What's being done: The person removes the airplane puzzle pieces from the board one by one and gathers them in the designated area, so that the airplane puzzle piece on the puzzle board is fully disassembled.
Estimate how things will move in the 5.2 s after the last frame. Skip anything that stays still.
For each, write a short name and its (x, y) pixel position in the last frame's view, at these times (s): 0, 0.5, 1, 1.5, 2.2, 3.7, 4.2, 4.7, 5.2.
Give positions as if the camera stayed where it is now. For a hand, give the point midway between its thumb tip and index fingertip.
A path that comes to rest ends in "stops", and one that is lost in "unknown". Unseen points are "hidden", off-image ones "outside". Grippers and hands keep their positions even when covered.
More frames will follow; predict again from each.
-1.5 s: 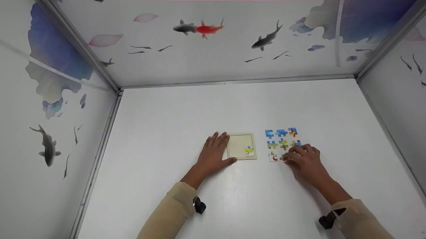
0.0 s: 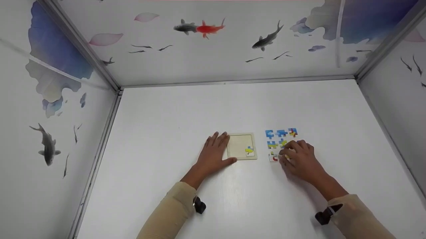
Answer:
yellow and white corner puzzle piece: (250, 151) (250, 151) (250, 151) (249, 151) (249, 152) (249, 151) (254, 150) (267, 153) (284, 156)
right hand: (282, 158) (264, 154) (253, 153) (249, 152) (250, 153) (251, 155) (256, 152) (270, 156) (288, 158)

